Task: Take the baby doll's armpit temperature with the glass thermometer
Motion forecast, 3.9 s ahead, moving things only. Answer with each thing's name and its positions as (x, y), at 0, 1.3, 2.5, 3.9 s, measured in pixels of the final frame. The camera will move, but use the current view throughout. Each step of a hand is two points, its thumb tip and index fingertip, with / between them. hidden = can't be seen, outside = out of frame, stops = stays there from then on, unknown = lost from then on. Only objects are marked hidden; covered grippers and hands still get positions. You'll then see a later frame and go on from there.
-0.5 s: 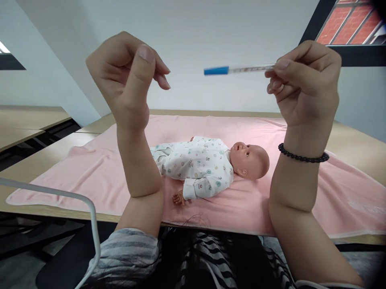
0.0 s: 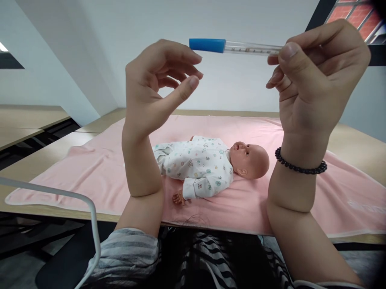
glass thermometer with blue end: (236, 48) (230, 59) (232, 99) hidden
left hand: (200, 86)/(202, 61) (185, 67)/(188, 58) (205, 95)/(198, 87) (210, 149)/(212, 145)
right hand: (281, 45)/(288, 55) (273, 53)/(286, 69) (245, 103)/(247, 102) (221, 151)/(218, 151)

